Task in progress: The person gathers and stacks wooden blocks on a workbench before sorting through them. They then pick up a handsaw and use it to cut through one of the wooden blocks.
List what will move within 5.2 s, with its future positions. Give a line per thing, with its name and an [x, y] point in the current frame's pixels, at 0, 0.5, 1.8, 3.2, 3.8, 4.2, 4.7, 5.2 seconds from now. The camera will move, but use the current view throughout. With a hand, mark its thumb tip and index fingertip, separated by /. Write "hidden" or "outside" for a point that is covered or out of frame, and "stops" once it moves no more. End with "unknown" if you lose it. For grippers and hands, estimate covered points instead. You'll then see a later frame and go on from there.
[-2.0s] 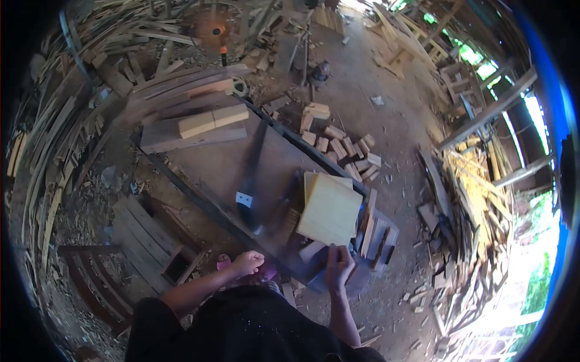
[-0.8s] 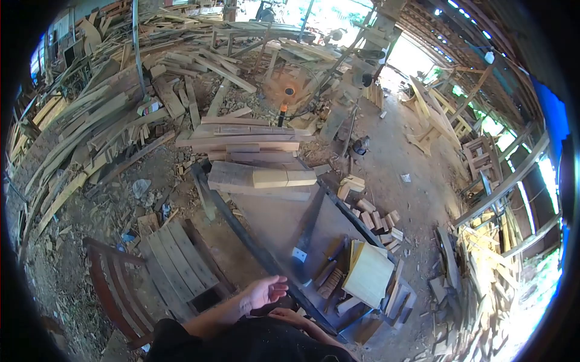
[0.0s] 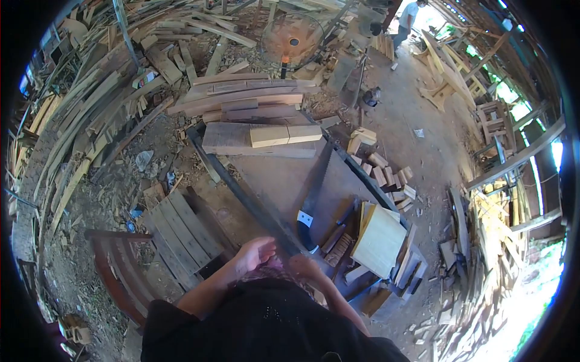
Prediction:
handsaw: [312, 196] [312, 196] [318, 181] [297, 171] [296, 160] [295, 165] [294, 165] [291, 147]
left hand: [266, 239]/[271, 239] [284, 217]/[285, 219] [290, 132]/[282, 119] [280, 122]/[277, 125] stops
right hand: [289, 266]/[289, 261] [302, 234]/[311, 224] [297, 223]/[314, 220] [304, 203]/[310, 199] [302, 186]/[307, 188] [302, 194]/[308, 196] [301, 193]/[306, 194] [299, 181]/[305, 180]

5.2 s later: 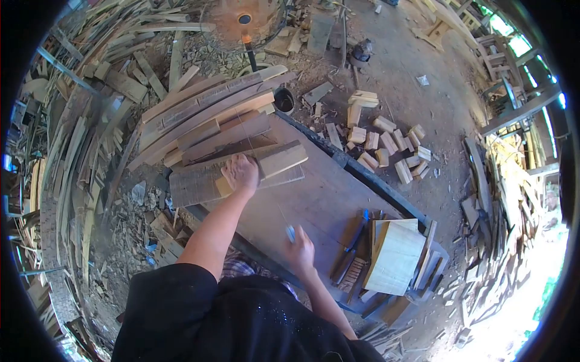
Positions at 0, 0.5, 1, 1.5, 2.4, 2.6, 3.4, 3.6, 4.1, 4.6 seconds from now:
handsaw: [270, 187] [262, 173] [275, 208] [275, 210] [278, 215] [263, 174] [276, 207] [262, 174] [264, 177] [262, 171]
right hand: [289, 238]/[295, 235] [273, 226]/[281, 222] [288, 262]/[294, 259] [288, 255]/[295, 252] [288, 257]/[296, 254] [278, 229]/[286, 225] [287, 250]/[293, 246] [279, 228]/[288, 223] [276, 222]/[284, 220] [274, 222]/[282, 219]

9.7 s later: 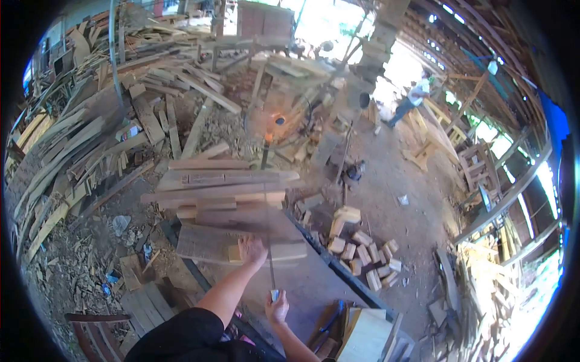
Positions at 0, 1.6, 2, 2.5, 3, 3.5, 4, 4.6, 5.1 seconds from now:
handsaw: [270, 246] [271, 260] [269, 253] [271, 252] [271, 248] [271, 248] [270, 248] [270, 247] [271, 252]
left hand: [264, 244]/[259, 237] [283, 182]/[279, 172] [366, 332]/[386, 311] [337, 334]/[354, 327] outside outside unknown
right hand: [269, 294]/[276, 292] [271, 295]/[277, 294] [265, 293]/[271, 289] [270, 293]/[277, 293] [270, 296]/[277, 294] [271, 294]/[277, 294] [270, 294]/[277, 293] [277, 283]/[283, 280] [272, 290]/[278, 287]

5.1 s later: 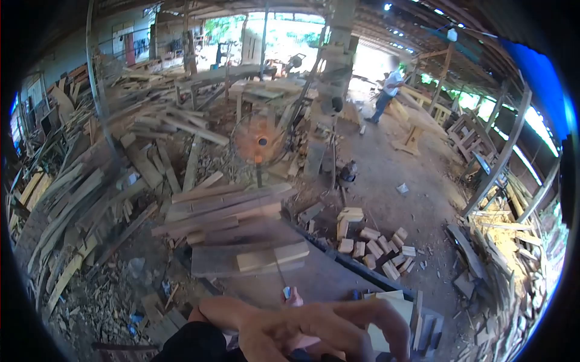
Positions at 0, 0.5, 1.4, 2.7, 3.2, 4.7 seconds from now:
left hand: outside [293, 255]/[295, 254] [264, 248]/[258, 250] stops
right hand: [283, 289]/[288, 286] [281, 293]/[288, 291] [281, 292]/[288, 291] [282, 293]/[287, 291] [281, 292]/[288, 291] [286, 299]/[292, 297]

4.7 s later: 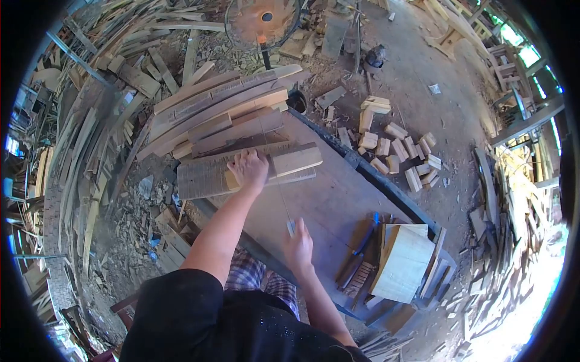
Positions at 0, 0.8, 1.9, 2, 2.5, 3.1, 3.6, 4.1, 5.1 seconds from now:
handsaw: [275, 179] [275, 174] [279, 193] [282, 208] [285, 209] [275, 173] [275, 171] [279, 178] [276, 168]
right hand: [287, 233]/[296, 231] [280, 223]/[288, 219] [285, 235]/[295, 235] [287, 245]/[296, 245] [291, 254]/[301, 248] [287, 224]/[294, 222] [288, 229]/[296, 220] [291, 234]/[299, 228] [282, 228]/[288, 221]

